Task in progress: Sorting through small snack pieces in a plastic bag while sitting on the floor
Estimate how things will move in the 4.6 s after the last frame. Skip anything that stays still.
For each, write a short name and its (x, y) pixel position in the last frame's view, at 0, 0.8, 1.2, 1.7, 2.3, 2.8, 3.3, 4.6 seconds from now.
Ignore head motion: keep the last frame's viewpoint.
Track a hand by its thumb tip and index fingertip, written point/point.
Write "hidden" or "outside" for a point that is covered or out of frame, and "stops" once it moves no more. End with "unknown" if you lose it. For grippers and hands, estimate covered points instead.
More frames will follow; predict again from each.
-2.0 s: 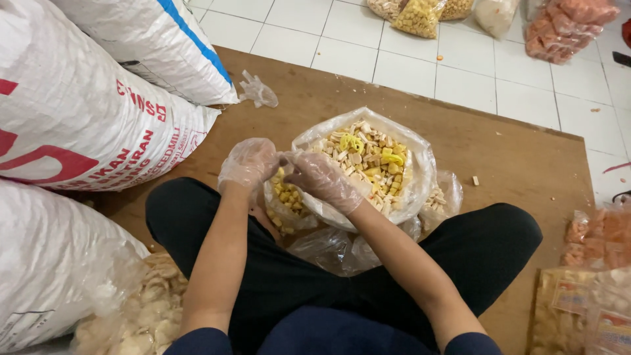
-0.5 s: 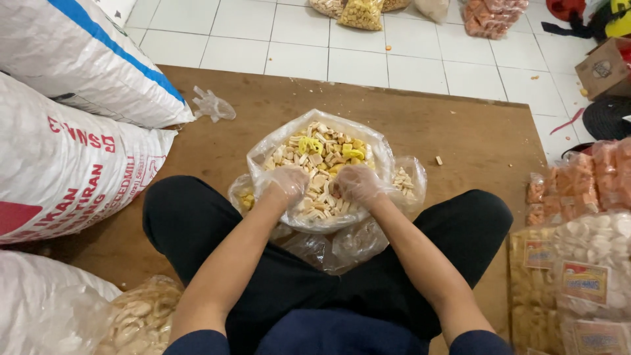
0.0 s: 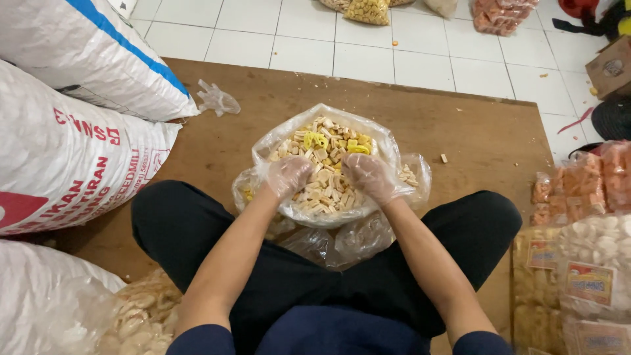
small orange snack piece: hidden hidden (344, 173) (393, 208) (368, 223) stops
left hand: (306, 182)/(302, 187) (304, 177)/(301, 189) (347, 180)/(339, 180) (394, 208)/(385, 210) (365, 174)/(362, 174) (305, 185)/(304, 188) (322, 207)/(310, 199) (325, 180)/(326, 186)
right hand: (342, 172)/(345, 170) (353, 162)/(355, 158) (393, 176)/(394, 173) (410, 209)/(408, 205) (392, 193)/(397, 190) (338, 190)/(332, 184) (333, 193)/(333, 186) (347, 164)/(347, 168)

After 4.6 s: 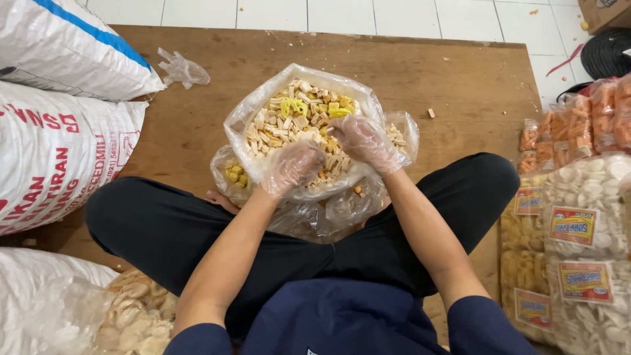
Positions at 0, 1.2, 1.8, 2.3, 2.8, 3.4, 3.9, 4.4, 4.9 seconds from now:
left hand: (310, 151)/(312, 158) (300, 148)/(302, 149) (288, 152)/(288, 155) (307, 169)/(306, 172) (309, 159)/(313, 163) (291, 122)/(299, 121) (293, 134)/(304, 133) (306, 146)/(312, 156) (312, 152)/(311, 156)
right hand: (332, 133)/(332, 136) (335, 151)/(346, 153) (324, 193)/(345, 171) (320, 181)/(342, 164) (315, 170)/(318, 157) (334, 116)/(333, 106) (329, 154)/(323, 155) (324, 161)/(332, 158) (316, 162)/(321, 152)

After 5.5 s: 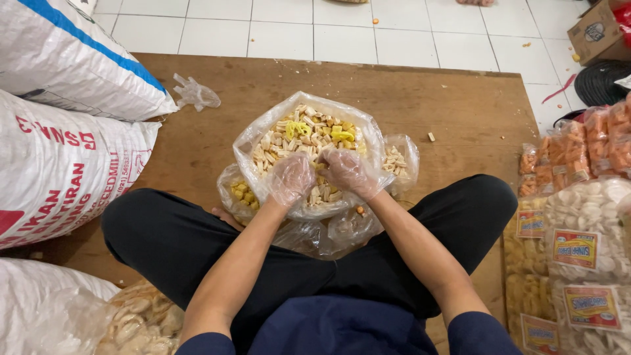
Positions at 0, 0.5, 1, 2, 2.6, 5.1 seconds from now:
yellow snack chunk: (319, 166) (322, 158) (320, 152) (203, 167) hidden hidden
left hand: (313, 177)/(306, 177) (313, 169)/(305, 169) (317, 161)/(308, 158) (221, 163)/(211, 164) (228, 157)/(221, 158) (290, 158)/(292, 160)
right hand: (315, 177)/(319, 168) (321, 161)/(325, 155) (324, 154)/(326, 146) (243, 159)/(229, 157) (246, 168)/(242, 162) (347, 142)/(351, 155)

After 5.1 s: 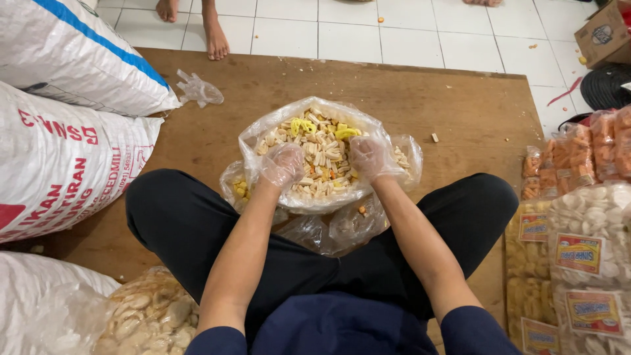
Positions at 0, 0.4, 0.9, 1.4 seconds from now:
right hand: (352, 143)/(355, 155) (342, 157)/(347, 153) (343, 154)/(348, 158) (344, 152)/(349, 158)

